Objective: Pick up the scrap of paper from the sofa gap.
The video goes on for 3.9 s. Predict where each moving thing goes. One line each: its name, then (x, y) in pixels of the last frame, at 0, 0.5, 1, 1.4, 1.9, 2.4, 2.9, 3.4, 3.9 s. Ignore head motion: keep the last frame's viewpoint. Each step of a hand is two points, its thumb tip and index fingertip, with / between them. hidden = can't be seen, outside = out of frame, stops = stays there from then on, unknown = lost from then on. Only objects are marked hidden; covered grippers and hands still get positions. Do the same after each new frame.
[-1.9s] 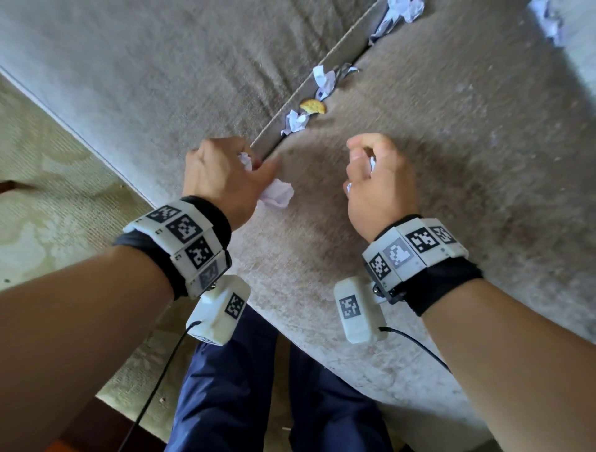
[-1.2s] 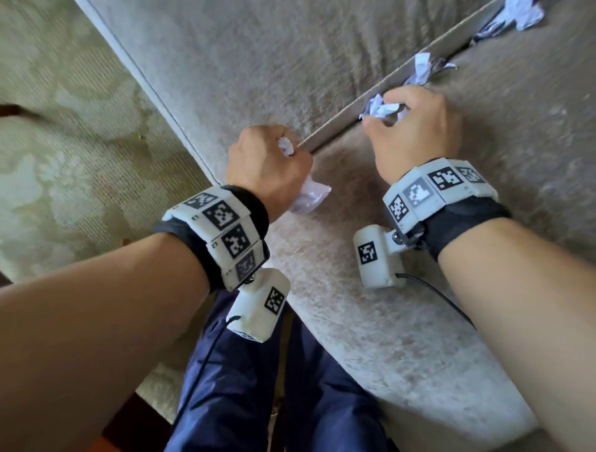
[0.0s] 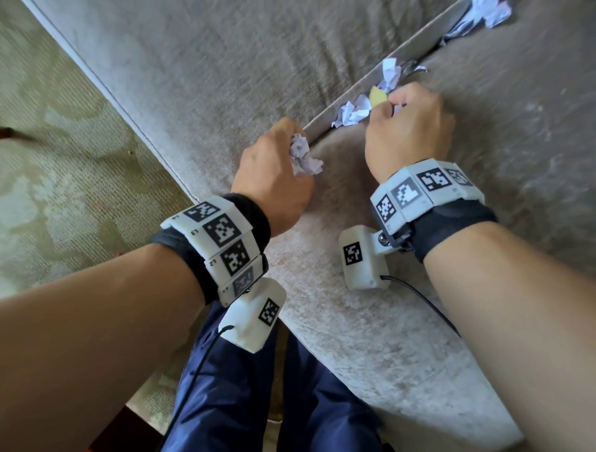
bunch of crumpled white paper: (303, 156) (348, 118) (358, 99) (319, 106) (299, 107) (302, 114) (323, 102) (341, 82) (377, 67)
small wad of white paper: (398, 109) (461, 138) (471, 151) (448, 120) (468, 81) (451, 74) (431, 71) (465, 75) (502, 80)
yellow chip-like scrap: (377, 96) (425, 145) hidden hidden hidden hidden hidden hidden hidden
small crumpled paper scrap: (352, 112) (352, 112) (362, 105) (342, 123) (326, 148) (312, 126) hidden hidden hidden
left hand: (312, 161)/(297, 160) (366, 118)/(352, 132) (363, 89)/(355, 108) (325, 107)/(314, 125) (300, 113)/(310, 136) (317, 120)/(299, 131) (335, 108)/(330, 127) (356, 94)/(345, 116) (419, 59)/(389, 65)
right hand: (391, 96)/(383, 96) (442, 124)/(428, 134) (464, 134)/(449, 132) (441, 116)/(421, 97) (443, 61)/(440, 52) (423, 66)/(420, 64) (407, 66)/(405, 59) (408, 53)/(416, 56) (504, 55)/(483, 88)

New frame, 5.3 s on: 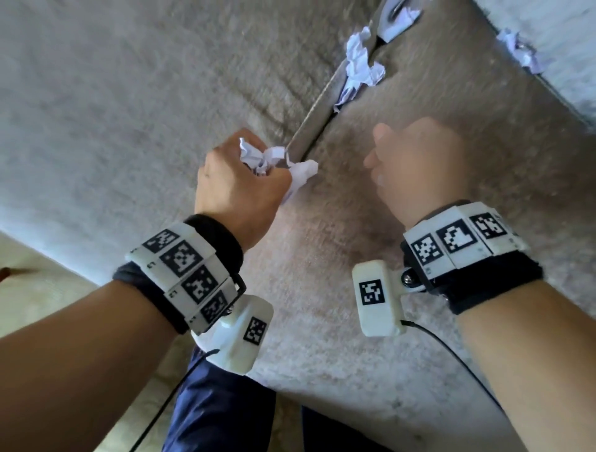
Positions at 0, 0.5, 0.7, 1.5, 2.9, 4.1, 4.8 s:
bunch of crumpled white paper: (258, 158) (274, 147) (283, 123) (326, 73) (333, 56) (329, 59) (331, 61)
small wad of white paper: hidden (389, 172) (407, 177) (437, 166) hidden (408, 3) outside
yellow chip-like scrap: hidden hidden hidden (491, 124) hidden outside outside
twisted white paper scrap: (300, 174) (287, 160) hidden hidden hidden hidden hidden
left hand: (307, 159)/(262, 186) (300, 159)/(293, 176) (312, 137)/(302, 140) (351, 90)/(336, 100) (344, 63)/(330, 73) (345, 58)/(331, 74) (343, 63)/(327, 79)
right hand: (381, 121)/(389, 144) (387, 121)/(393, 136) (418, 99)/(417, 150) (451, 115)/(433, 122) outside outside outside/(422, 8)

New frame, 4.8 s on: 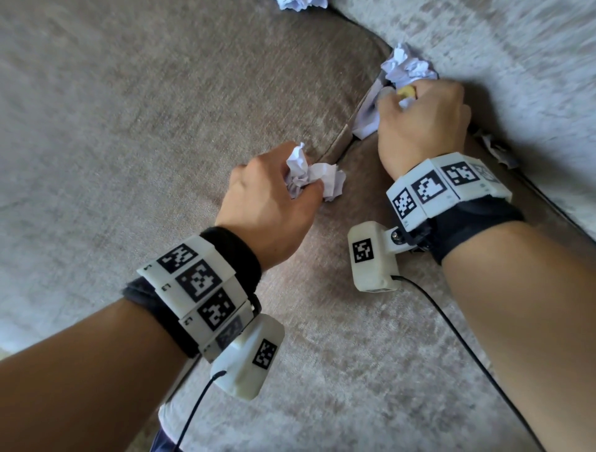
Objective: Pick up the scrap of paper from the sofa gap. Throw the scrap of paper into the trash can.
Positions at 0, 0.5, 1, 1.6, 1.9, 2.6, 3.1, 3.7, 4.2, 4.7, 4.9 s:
bunch of crumpled white paper: (303, 172) (301, 183) (458, 296) outside outside outside outside outside outside hidden hidden
small wad of white paper: (406, 103) (407, 212) (517, 427) outside outside outside outside outside outside outside outside
yellow chip-like scrap: (406, 92) (446, 151) outside outside outside outside outside outside hidden hidden hidden
long crumpled paper scrap: (328, 180) (326, 188) (476, 307) outside outside outside outside hidden hidden hidden hidden
silver coin: (386, 95) (408, 149) (519, 339) outside outside outside hidden hidden hidden outside outside
left hand: (315, 175)/(299, 188) (319, 188)/(302, 204) (471, 306)/(442, 336) outside outside outside outside outside outside outside outside
right hand: (397, 89)/(396, 119) (415, 154)/(411, 176) (525, 340)/(516, 375) outside outside outside outside outside outside outside outside

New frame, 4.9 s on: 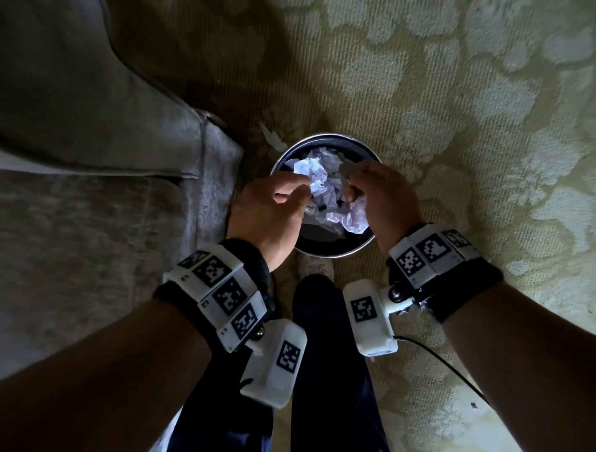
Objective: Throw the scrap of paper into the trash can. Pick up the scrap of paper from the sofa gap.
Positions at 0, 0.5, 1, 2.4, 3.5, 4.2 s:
small wad of white paper: (354, 216) (344, 232) (345, 225) hidden hidden hidden
silver coin: (346, 171) hidden hidden outside hidden hidden
left hand: (303, 181)/(316, 176) (315, 165)/(317, 178) (302, 168)/(306, 178) outside outside outside
right hand: (348, 173)/(354, 189) (328, 177)/(331, 196) (348, 167)/(345, 169) outside outside outside

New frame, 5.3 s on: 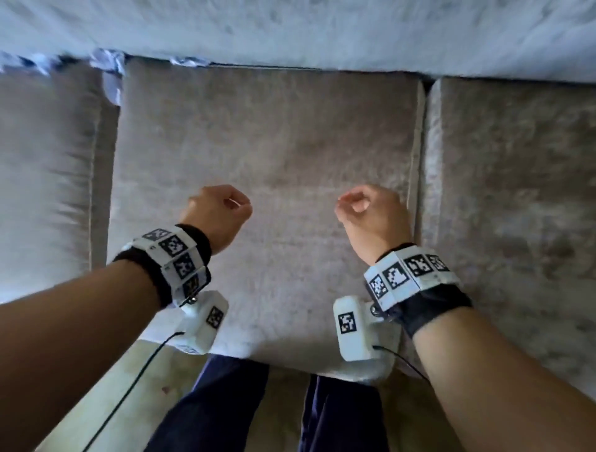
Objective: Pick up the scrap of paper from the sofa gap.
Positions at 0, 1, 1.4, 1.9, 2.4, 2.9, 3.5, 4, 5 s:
flat white paper scrap: (112, 89) (112, 89) (112, 89) (110, 84) (118, 94) (122, 99) (188, 94) (167, 96) (45, 144)
small torn paper scrap: (189, 62) (189, 62) (189, 62) (182, 61) (178, 57) (166, 54) (170, 52) (145, 70) (8, 123)
left hand: (250, 205)/(252, 208) (68, 139)/(65, 135) (89, 119)/(90, 116) (110, 80)/(98, 66) (118, 86)/(116, 88) (97, 71)/(101, 85) (176, 40)/(170, 58) (126, 53)/(146, 72) (21, 129)/(13, 130)
right hand: (340, 202)/(339, 205) (98, 101)/(104, 94) (157, 77)/(188, 61) (176, 59)/(184, 71) (187, 61)/(179, 74) (186, 62)/(175, 70) (226, 77)/(235, 97) (212, 80)/(208, 73) (95, 59)/(112, 74)

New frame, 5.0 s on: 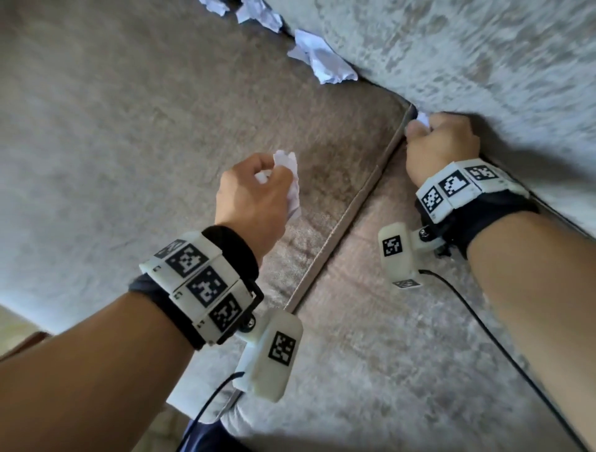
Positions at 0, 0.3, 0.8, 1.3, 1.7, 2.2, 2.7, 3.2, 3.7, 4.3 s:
flat white paper scrap: (292, 198) (302, 194) (256, 192) (227, 142) (127, 98) (169, 76) (243, 81) (253, 79) (261, 60) (219, 54)
small torn paper scrap: (283, 165) (282, 160) (245, 159) (201, 100) (100, 44) (152, 19) (237, 19) (247, 19) (245, 3) hidden
crumpled white paper scrap: (423, 120) (412, 164) (394, 186) (351, 103) (338, 85) (326, 66) (338, 91) (338, 96) (346, 104) (318, 87)
large white paper scrap: (322, 58) (322, 58) (322, 58) (322, 58) (311, 53) (316, 50) (309, 92) (304, 112) (312, 128) (292, 112)
small crumpled paper scrap: (259, 14) (259, 14) (259, 14) (259, 14) (259, 14) (259, 14) (259, 14) (280, 25) (278, 27) outside
left hand: (282, 172)/(291, 184) (287, 154)/(302, 176) (245, 149)/(269, 167) (217, 101)/(227, 118) (125, 36)/(129, 62) (179, 24)/(169, 38) (261, 14)/outside (270, 12)/(262, 20) (277, 13)/(267, 25) outside/(216, 9)
right hand: (420, 117)/(418, 142) (434, 144)/(437, 175) (397, 175)/(401, 193) (334, 72)/(338, 127) (279, 50)/(305, 54) (315, 40)/(318, 62) (310, 48)/(318, 101) (305, 74)/(314, 105) (322, 94)/(336, 88) (287, 72)/(302, 63)

